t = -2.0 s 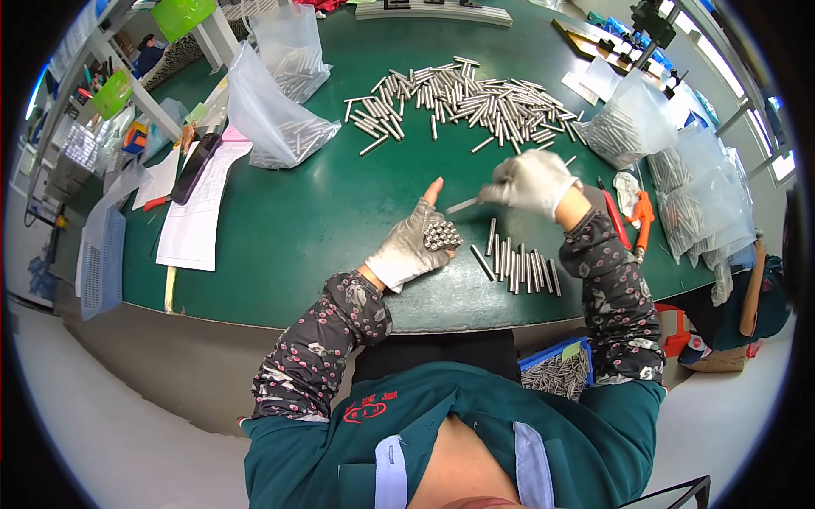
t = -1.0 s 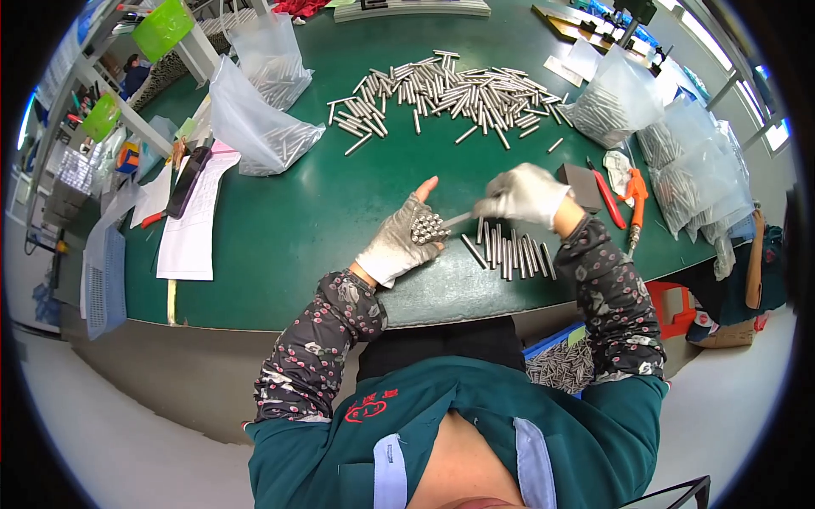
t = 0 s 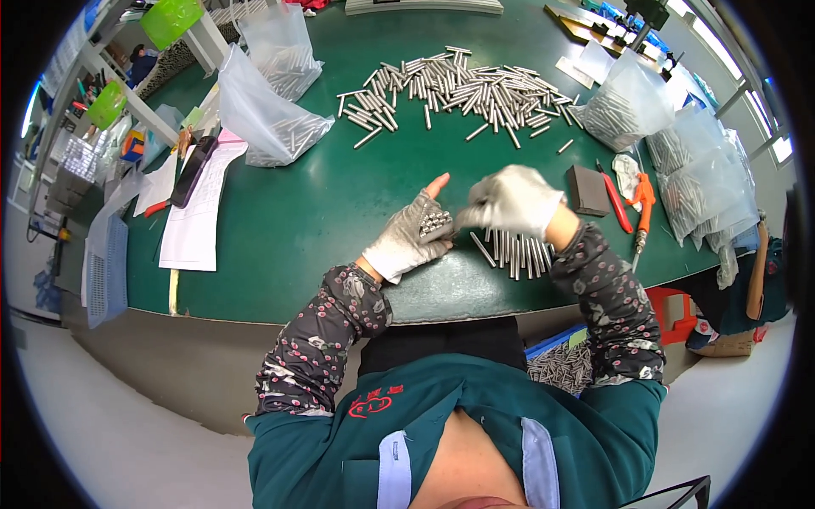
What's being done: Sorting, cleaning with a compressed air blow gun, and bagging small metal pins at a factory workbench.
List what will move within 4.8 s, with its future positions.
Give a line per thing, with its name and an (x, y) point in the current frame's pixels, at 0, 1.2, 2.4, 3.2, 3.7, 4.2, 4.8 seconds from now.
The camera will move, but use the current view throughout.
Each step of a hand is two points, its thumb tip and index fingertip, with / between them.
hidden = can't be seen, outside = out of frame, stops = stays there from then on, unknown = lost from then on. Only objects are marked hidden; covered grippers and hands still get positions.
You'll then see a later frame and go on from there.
flat file with red handle: (465, 220) (471, 186) (486, 187) (485, 204) (507, 194) (514, 190) (508, 195)
left hand: (449, 252)/(445, 176) (450, 251)/(419, 166) (450, 254)/(428, 167) (447, 252)/(436, 171) stops
right hand: (466, 219)/(486, 207) (469, 189)/(486, 176) (476, 198)/(494, 187) (481, 207)/(500, 201) (493, 204)/(514, 197) stops

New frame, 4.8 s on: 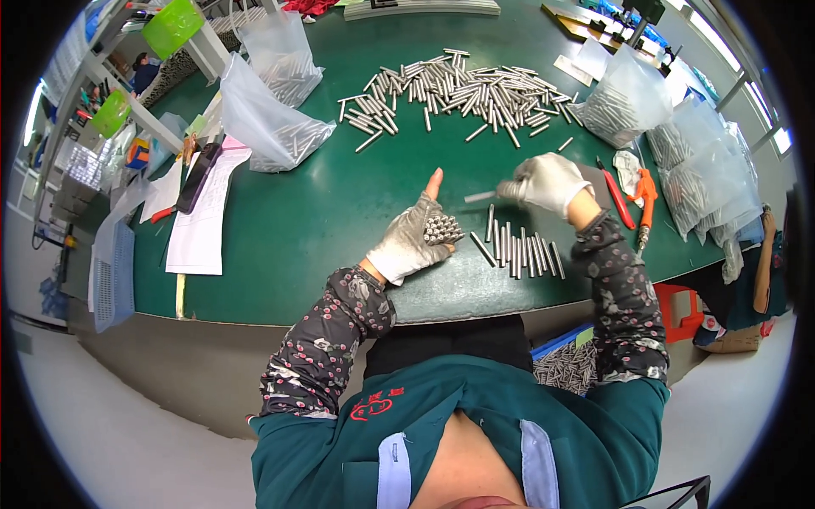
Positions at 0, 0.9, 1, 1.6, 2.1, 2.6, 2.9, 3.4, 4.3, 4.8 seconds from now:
bundle of metal pins: (442, 229) (440, 231) (438, 228) (438, 227) (428, 224) (423, 218) stops
flat file with red handle: (504, 192) (472, 201) (467, 222) (489, 216) (499, 198) (486, 215) (478, 216) (471, 237) (438, 194) (447, 162)
left hand: (445, 254)/(435, 172) (445, 253)/(426, 169) (444, 253)/(425, 170) (444, 253)/(431, 172) (442, 252)/(429, 171) (436, 241)/(418, 166) (433, 239)/(403, 161) (435, 234)/(408, 161) stops
right hand: (489, 199)/(510, 191) (467, 207)/(488, 195) (469, 214)/(488, 201) (489, 219)/(511, 208) (497, 201)/(519, 201) (484, 214)/(505, 217) (477, 214)/(495, 219) (488, 245)/(472, 220) (436, 210)/(440, 203) (461, 185)/(457, 177)

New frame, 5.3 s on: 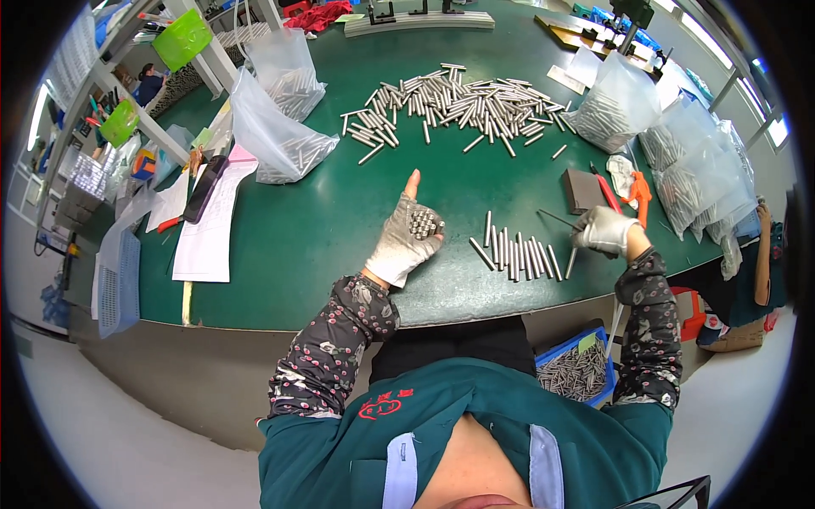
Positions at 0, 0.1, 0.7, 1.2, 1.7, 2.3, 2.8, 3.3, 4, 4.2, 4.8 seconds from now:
bundle of metal pins: (424, 223) (426, 223) (427, 222) (430, 224) (430, 222) (431, 226) (429, 227) (432, 226) (434, 229) (431, 231) (447, 236)
flat file with red handle: (574, 225) (564, 233) (463, 246) (452, 244) (456, 232) (458, 203) (462, 197) (484, 174) (469, 173) (456, 188) (544, 190)
left hand: (440, 243)/(413, 175) (441, 242)/(413, 174) (443, 241)/(412, 173) (447, 240)/(408, 172) (445, 238)/(406, 169) (440, 243)/(404, 171) (441, 246)/(407, 174) (445, 247)/(409, 172) (447, 252)/(415, 173) (446, 254)/(415, 174) (468, 257)/(445, 178)
right hand: (577, 241)/(581, 244) (567, 237)/(570, 237) (483, 272)/(458, 238) (474, 269)/(449, 233) (484, 256)/(457, 226) (458, 207)/(472, 205) (464, 202)/(472, 199) (479, 175)/(494, 174) (460, 192)/(473, 183) (460, 190)/(474, 179) (456, 235)/(457, 210)

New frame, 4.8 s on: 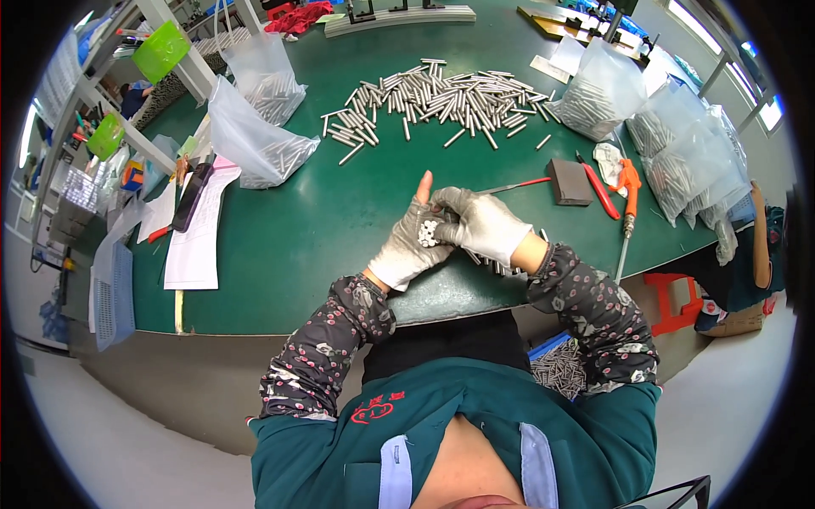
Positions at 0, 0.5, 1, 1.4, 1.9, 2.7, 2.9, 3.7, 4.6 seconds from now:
bundle of metal pins: (430, 233) (429, 237) (445, 260) (445, 258) (413, 217) (419, 220) (412, 219) (417, 223) (415, 229)
dark sanding block: (569, 182) (569, 182) (569, 182) (569, 182) (567, 173) (463, 164) (465, 158) (442, 179) (481, 165)
left hand: (453, 253)/(426, 175) (450, 254)/(415, 168) (459, 260)/(441, 192) (440, 249)/(442, 223) (429, 236)/(424, 212) (436, 241)/(433, 212) (430, 240)/(426, 209) (432, 237)/(429, 209) (430, 248)/(424, 224)
right hand: (438, 231)/(439, 206) (449, 206)/(423, 211) (446, 216)/(417, 221) (449, 231)/(432, 220) (554, 185)/(571, 166) (463, 191)/(442, 173) (461, 189)/(440, 166) (456, 225)/(430, 205) (477, 194)/(461, 171)

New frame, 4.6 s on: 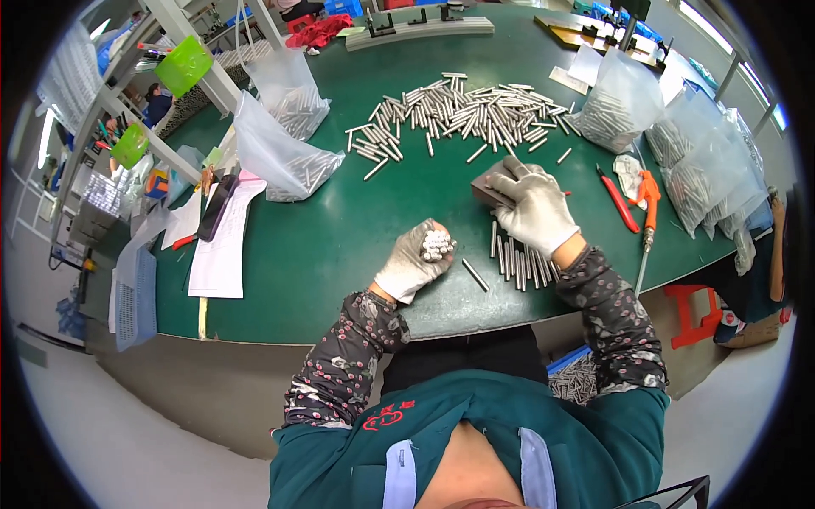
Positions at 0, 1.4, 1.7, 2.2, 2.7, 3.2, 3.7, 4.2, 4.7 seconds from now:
bundle of metal pins: (437, 246) (435, 241) (440, 246) (440, 245) (436, 246) (435, 246) (431, 244) (421, 236) (425, 234)
dark sanding block: (500, 183) (475, 209) (509, 188) (488, 179) (500, 187) (531, 191) (537, 198) (537, 198) (531, 193)
left hand: (451, 264)/(445, 240) (452, 262)/(449, 237) (452, 264)/(448, 242) (452, 265)/(452, 239) (450, 262)/(450, 235) (449, 266)/(445, 241) (444, 260)/(436, 230) (445, 258)/(435, 209) (444, 254)/(435, 209)
right hand: (497, 211)/(481, 188) (482, 224)/(470, 208) (487, 215)/(484, 201) (473, 214)/(465, 193) (476, 213)/(472, 195) (520, 213)/(524, 184) (441, 245)/(445, 232) (436, 240)/(436, 226) (506, 200)/(521, 162)

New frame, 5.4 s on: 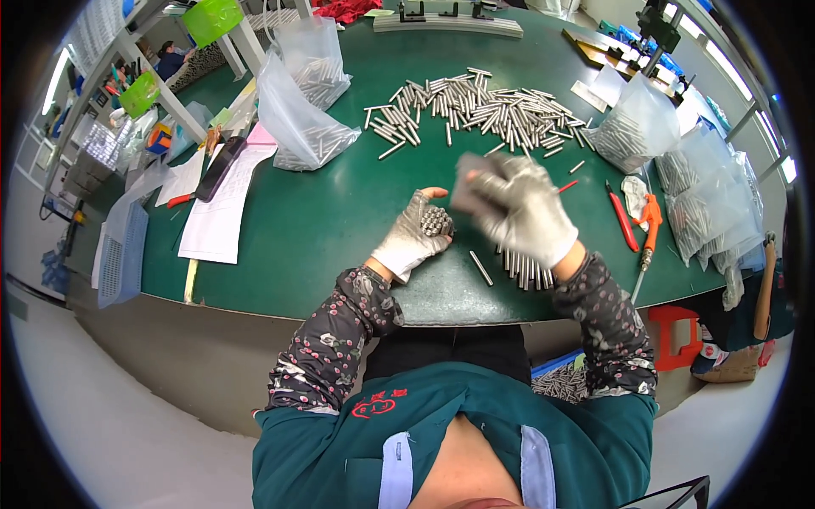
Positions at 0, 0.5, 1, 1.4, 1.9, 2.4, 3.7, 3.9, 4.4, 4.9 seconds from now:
bundle of metal pins: (436, 221) (437, 222) (436, 223) (437, 219) (438, 222) (441, 224) (430, 231) (421, 229) (429, 227) (430, 228)
dark sanding block: (481, 186) (476, 180) (473, 186) (469, 188) (476, 184) (490, 173) (463, 208) (445, 217) (467, 212) (566, 196)
left hand: (456, 246)/(447, 195) (455, 248)/(434, 178) (452, 248)/(428, 174) (452, 239)/(420, 168) (445, 238)/(414, 169) (456, 245)/(423, 172) (448, 253)/(422, 173) (446, 249)/(418, 172) (448, 255)/(425, 175) (445, 254)/(427, 176)
right hand: (467, 219)/(470, 196) (464, 208)/(464, 183) (464, 206)/(470, 187) (455, 214)/(464, 200) (458, 205)/(468, 192) (456, 198)/(469, 190) (462, 216)/(466, 203) (452, 214)/(455, 205) (472, 224)/(469, 199) (569, 211)/(580, 183)

